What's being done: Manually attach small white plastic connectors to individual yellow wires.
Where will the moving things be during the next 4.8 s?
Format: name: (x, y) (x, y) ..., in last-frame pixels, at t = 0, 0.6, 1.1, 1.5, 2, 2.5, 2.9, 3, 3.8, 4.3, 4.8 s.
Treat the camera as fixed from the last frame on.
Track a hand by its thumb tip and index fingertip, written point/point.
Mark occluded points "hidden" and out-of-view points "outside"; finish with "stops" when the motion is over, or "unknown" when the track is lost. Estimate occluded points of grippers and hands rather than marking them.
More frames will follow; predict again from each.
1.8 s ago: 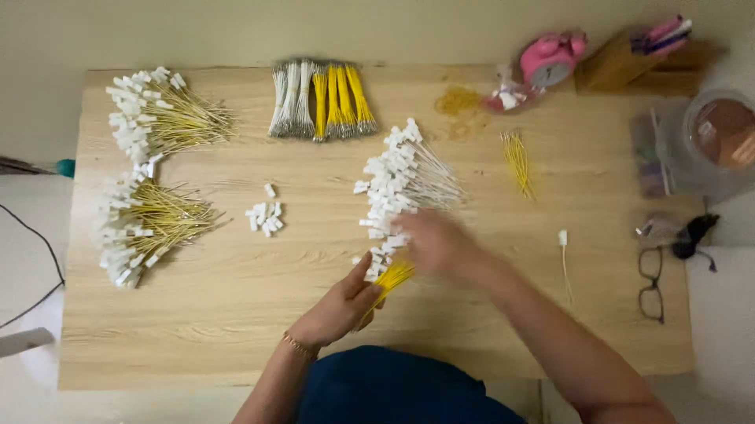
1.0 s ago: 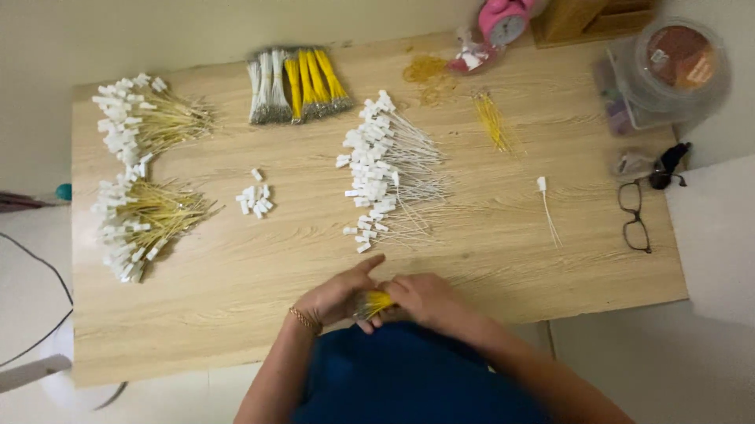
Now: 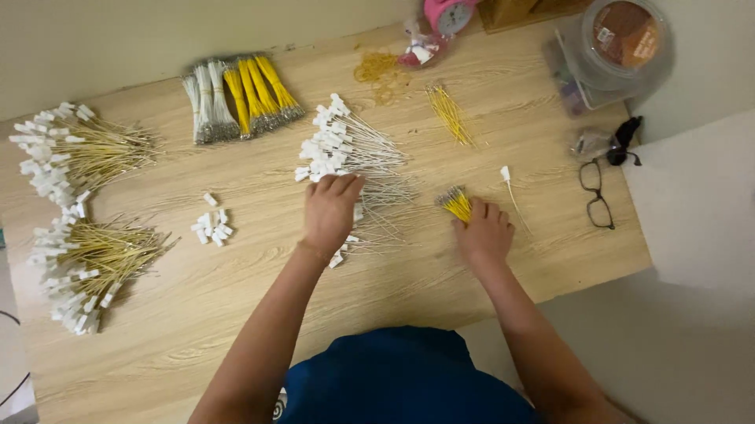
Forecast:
small bunch of yellow wires: hidden hidden (480, 199) (490, 191) (490, 168) (380, 188) (346, 236) (343, 239) (338, 236) (344, 234) (341, 243)
cluster of loose white connectors: (212, 225) (212, 225) (212, 225) (202, 198) (198, 156) (169, 173) stops
white connector with wire lead: hidden hidden hidden hidden hidden (251, 212) (316, 244) stops
left hand: (354, 196)/(367, 181) (333, 204)/(340, 195) (298, 234)/(297, 218) (231, 216)/(227, 207) (213, 161)/(210, 157) (248, 210)/(244, 205) (302, 245)/(310, 236) (303, 246)/(311, 238) (307, 247)/(313, 244) (297, 245)/(308, 237) (294, 247)/(305, 238)
right hand: (454, 223)/(474, 202) (458, 216)/(469, 210) (479, 202)/(482, 194) (484, 191)/(491, 186) (481, 173)/(490, 168) (368, 203)/(367, 198) (331, 251)/(329, 243) (330, 252)/(329, 245) (323, 251)/(322, 248) (326, 250)/(324, 243) (322, 260)/(327, 254)

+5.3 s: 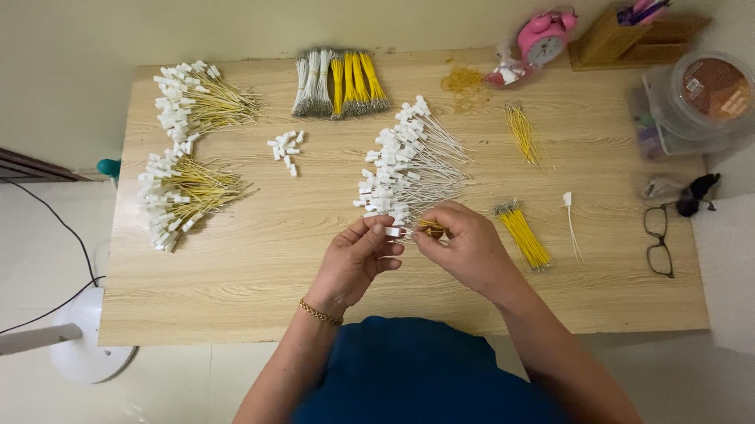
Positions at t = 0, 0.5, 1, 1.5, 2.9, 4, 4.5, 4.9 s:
small bunch of yellow wires: (433, 228) (430, 232) (430, 228) (418, 234) (451, 230) (431, 219) stops
white connector with wire lead: (393, 232) (396, 235) (397, 235) (395, 237) (375, 282) stops
left hand: (379, 224)/(390, 220) (382, 227)/(393, 224) (385, 229)/(392, 224) (380, 232)/(386, 231) (379, 242)/(381, 234) (381, 228)/(385, 212) (385, 228)/(391, 217) (385, 229)/(390, 217)
right hand: (413, 239)/(418, 235) (414, 241)/(417, 239) (417, 242)/(419, 238) (407, 241)/(410, 236) (446, 236)/(447, 233) (417, 225)/(415, 220) (416, 217)/(415, 224) (419, 224)/(416, 226)

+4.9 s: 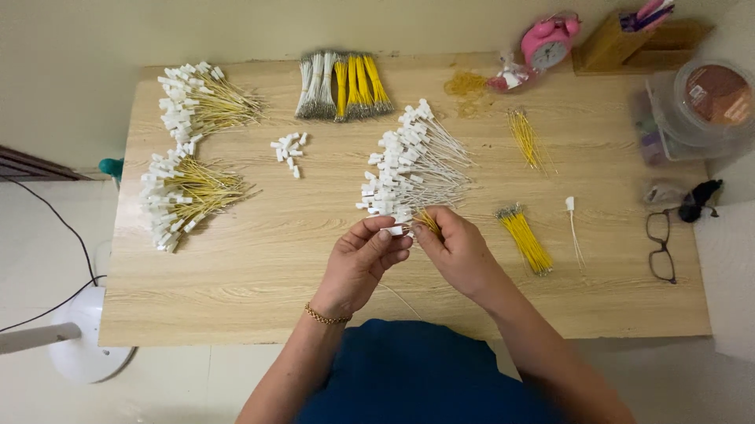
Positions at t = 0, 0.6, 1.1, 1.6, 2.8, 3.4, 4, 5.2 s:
small bunch of yellow wires: (429, 221) (418, 235) (453, 240) (439, 234) (432, 245) (424, 241) (417, 249) (443, 238)
white connector with wire lead: (394, 231) (396, 250) (384, 266) (373, 281) stops
white connector with wire lead: hidden hidden hidden (386, 237) (392, 241) (396, 245) (396, 248) (382, 276)
left hand: (385, 233)/(390, 222) (390, 251)/(392, 244) (384, 258)/(384, 249) (383, 247)/(386, 234) (376, 237)/(390, 230) (384, 241)/(395, 233) (384, 242)/(393, 236) (389, 246)/(390, 235)
right hand: (420, 229)/(416, 231) (420, 241)/(417, 246) (448, 241)/(449, 241) (427, 241)/(429, 245) (414, 249)/(413, 243) (417, 250)/(415, 243) (410, 254)/(415, 250) (433, 249)/(432, 243)

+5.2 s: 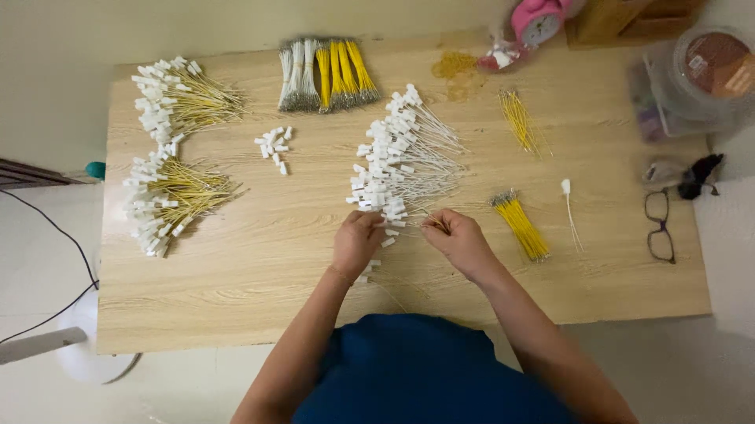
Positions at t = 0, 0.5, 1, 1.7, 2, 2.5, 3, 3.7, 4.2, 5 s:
small bunch of yellow wires: (435, 223) (418, 215) (424, 216) (418, 214) (414, 215) (432, 219) (445, 222) (439, 219) (424, 217) (436, 220)
white connector with wire lead: (382, 220) (373, 218) (379, 223) (384, 219) (389, 221) (380, 252) hidden hidden (380, 255) (380, 255)
left hand: (382, 232)/(382, 221) (373, 221)/(373, 205) (368, 221)/(376, 207) (373, 218)/(380, 208) (378, 221)/(383, 212) (379, 258)/(379, 252) (404, 231)/(405, 225) (388, 218)/(391, 212) (394, 218)/(394, 209) (376, 213)/(392, 203)
right hand: (426, 234)/(424, 229) (401, 226)/(401, 222) (405, 222)/(408, 214) (405, 222)/(404, 215) (402, 221)/(402, 216) (453, 208)/(447, 204) (438, 228)/(435, 221) (426, 223)/(425, 219) (411, 226)/(404, 217) (416, 225)/(413, 217)

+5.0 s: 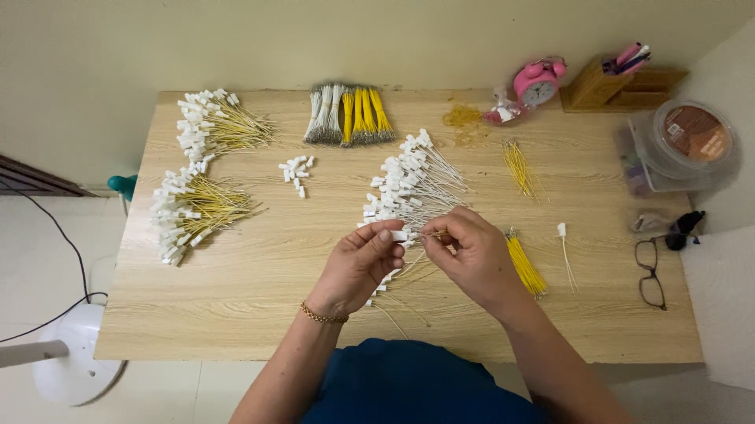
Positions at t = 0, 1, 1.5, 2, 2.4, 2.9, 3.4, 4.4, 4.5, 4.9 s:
small bunch of yellow wires: (442, 238) (426, 246) (426, 240) (426, 234) (425, 229) (434, 232) (426, 236) hidden hidden hidden
white connector with wire lead: (399, 236) (402, 246) (392, 282) (387, 291) (387, 291) (387, 291) (387, 291) hidden hidden hidden
white connector with wire lead: hidden hidden (383, 253) (379, 245) (394, 233) (394, 234) (401, 235) (394, 279) (392, 293) (389, 289)
left hand: (387, 231)/(401, 224) (388, 243)/(398, 237) (372, 265)/(371, 253) (380, 254)/(379, 241) (385, 235)/(383, 227) (387, 236)/(389, 223) (389, 235)/(394, 226) (390, 261)/(387, 251) (393, 265)/(393, 255) (390, 265)/(390, 258)
right hand: (424, 241)/(422, 233) (415, 250)/(414, 248) (409, 286)/(405, 284) (418, 263)/(405, 251) (411, 236)/(408, 229) (418, 241)/(418, 234) (416, 241)/(411, 236) (402, 289)/(401, 289) (402, 301)/(405, 302) (426, 270)/(422, 268)

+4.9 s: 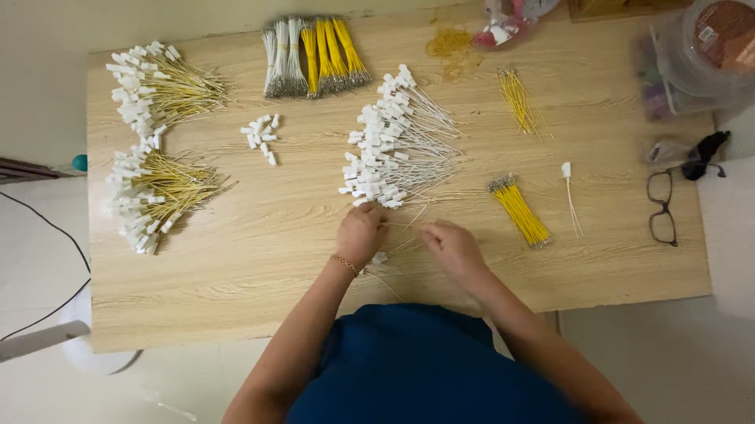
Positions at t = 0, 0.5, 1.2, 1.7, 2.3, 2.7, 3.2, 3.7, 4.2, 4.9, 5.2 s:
white connector with wire lead: (380, 212) (384, 198) (376, 219) (382, 220) (386, 223) (384, 238) hidden hidden hidden hidden hidden
white connector with wire lead: hidden hidden hidden hidden hidden hidden hidden (369, 225) (369, 228) (393, 215) (389, 219)
small bunch of yellow wires: hidden hidden hidden hidden hidden hidden hidden (523, 201) (559, 175) (415, 215) (406, 215)
left hand: (384, 228)/(384, 221) (377, 208)/(375, 191) (365, 222)/(370, 205) (368, 222)/(376, 206) (374, 222)/(383, 210) (377, 222)/(377, 212) (382, 240)/(377, 233) (371, 236)/(367, 225) (367, 238)/(365, 227) (393, 223)/(390, 199) (386, 219)/(388, 213)
right hand: (422, 235)/(418, 231) (410, 211)/(407, 206) (396, 224)/(386, 219) (401, 227)/(391, 226) (398, 225)/(399, 224) (400, 239)/(400, 234) (473, 209)/(476, 205) (516, 206)/(524, 202) (556, 180)/(553, 184) (417, 218)/(415, 219) (412, 215)/(404, 223)

